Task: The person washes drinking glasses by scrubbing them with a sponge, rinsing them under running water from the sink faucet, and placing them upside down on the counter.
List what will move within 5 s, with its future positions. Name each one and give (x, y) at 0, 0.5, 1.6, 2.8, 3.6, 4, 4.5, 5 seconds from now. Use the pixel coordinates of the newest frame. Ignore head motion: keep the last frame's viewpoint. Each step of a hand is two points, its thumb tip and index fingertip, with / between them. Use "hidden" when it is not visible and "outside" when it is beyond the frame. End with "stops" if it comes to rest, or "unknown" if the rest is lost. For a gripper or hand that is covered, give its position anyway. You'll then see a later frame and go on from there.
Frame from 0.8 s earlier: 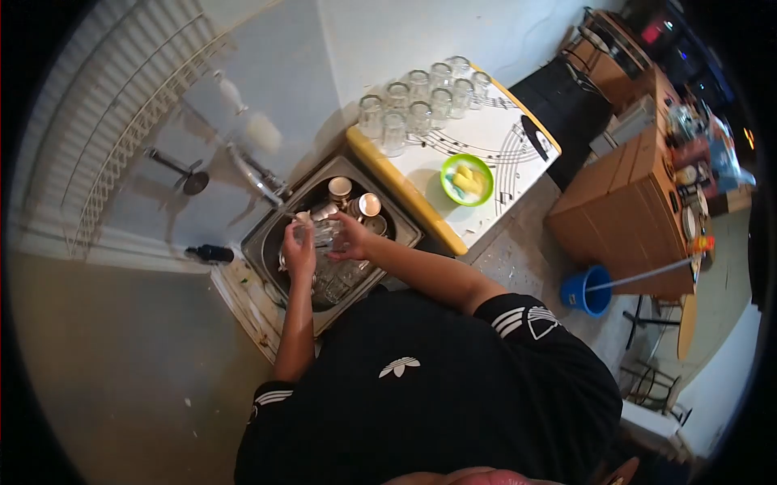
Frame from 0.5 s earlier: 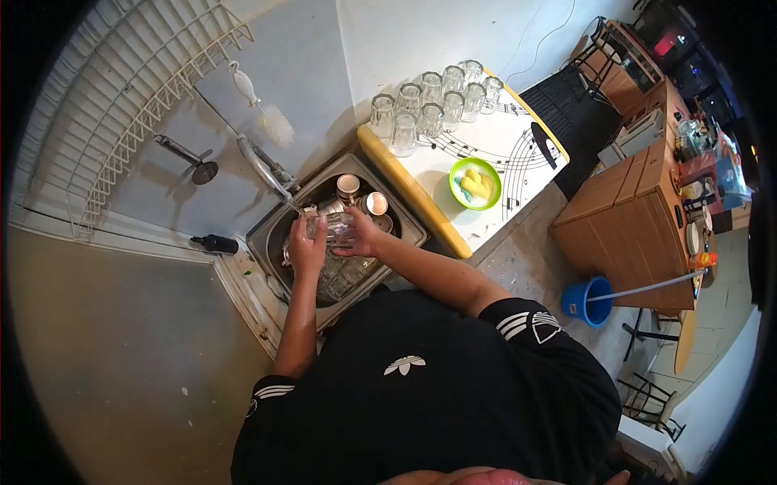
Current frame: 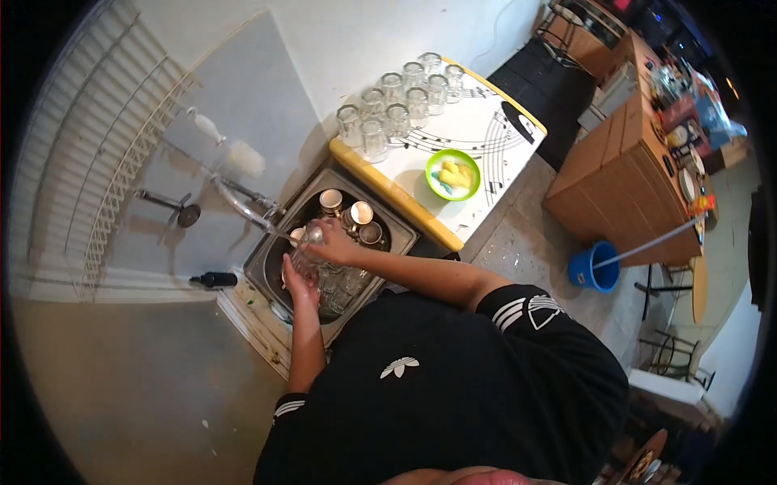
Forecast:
clear drinking glass: (308, 249) (314, 271) (323, 267) (323, 269) (317, 255) (310, 247) (326, 235) (329, 235)
left hand: (286, 254)/(297, 253) (297, 259)/(309, 254) (311, 249)/(322, 250) (309, 253)/(322, 256) (291, 258)/(298, 257) (303, 244)/(295, 244) (306, 229)/(312, 223) (302, 226)/(311, 224)
right hand: (306, 247)/(315, 224) (306, 270)/(307, 258) (307, 277)/(311, 262) (299, 262)/(311, 255) (309, 232)/(318, 229) (318, 223)/(313, 237) (340, 212)/(331, 220) (346, 216)/(344, 225)

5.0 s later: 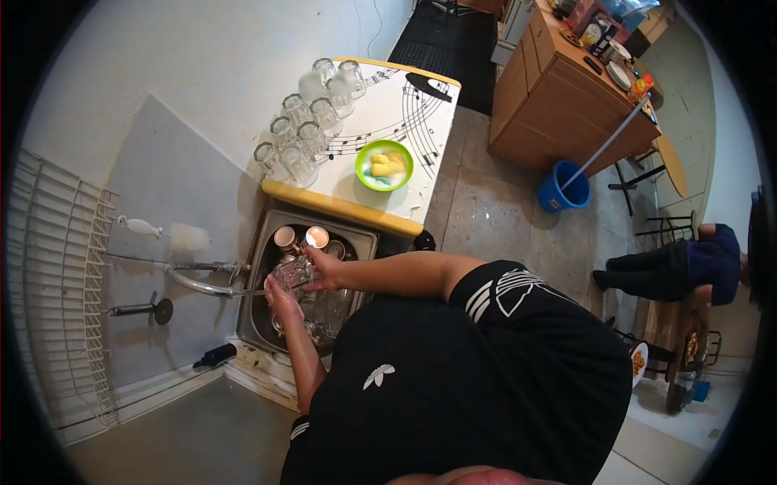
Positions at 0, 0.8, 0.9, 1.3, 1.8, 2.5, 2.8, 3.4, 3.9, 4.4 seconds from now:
clear drinking glass: (294, 273) (267, 312) (271, 310) (291, 289) (295, 258) (295, 261) (295, 248) (386, 92) (413, 30) (363, 36)
left hand: (266, 276)/(273, 269) (258, 310)/(248, 311) (255, 311)/(249, 310) (234, 286)/(225, 285) (226, 267)/(223, 267) (318, 298)/(299, 290) (330, 246)/(270, 237) (406, 106)/(371, 89) (437, 43)/(409, 19) outside
right hand: (301, 249)/(304, 256) (265, 283)/(266, 300) (269, 281)/(269, 298) (289, 269)/(299, 285) (300, 238)/(293, 260) (289, 237)/(286, 254) (292, 221)/(280, 241) (408, 86)/(390, 70) (413, 36)/(415, 24) (359, 37)/(367, 28)

